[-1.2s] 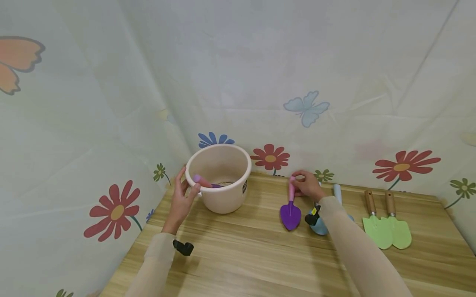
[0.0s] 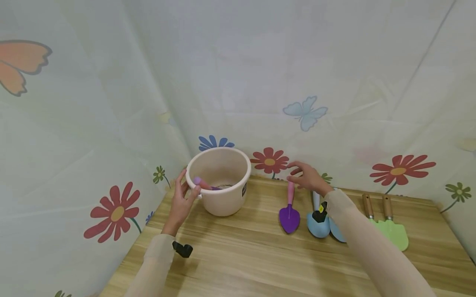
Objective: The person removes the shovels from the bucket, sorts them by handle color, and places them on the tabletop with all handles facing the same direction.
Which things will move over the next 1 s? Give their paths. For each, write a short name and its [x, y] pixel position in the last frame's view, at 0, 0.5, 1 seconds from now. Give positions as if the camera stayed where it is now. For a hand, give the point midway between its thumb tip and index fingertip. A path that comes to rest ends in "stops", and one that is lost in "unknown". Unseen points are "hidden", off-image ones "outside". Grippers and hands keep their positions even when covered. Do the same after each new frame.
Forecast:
right hand: [281, 172] [270, 163] [261, 154]

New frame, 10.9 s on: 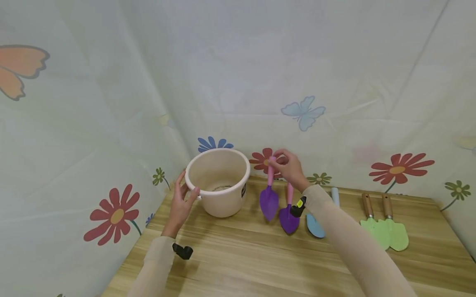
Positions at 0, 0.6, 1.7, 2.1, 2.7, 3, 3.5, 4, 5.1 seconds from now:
purple shovel with pink handle: [269, 191] [271, 196] [270, 202] [270, 202] [270, 205] stops
right hand: [265, 159] [266, 165] [266, 172] [267, 174] [267, 178] [267, 180] [267, 181] [269, 177] [275, 170]

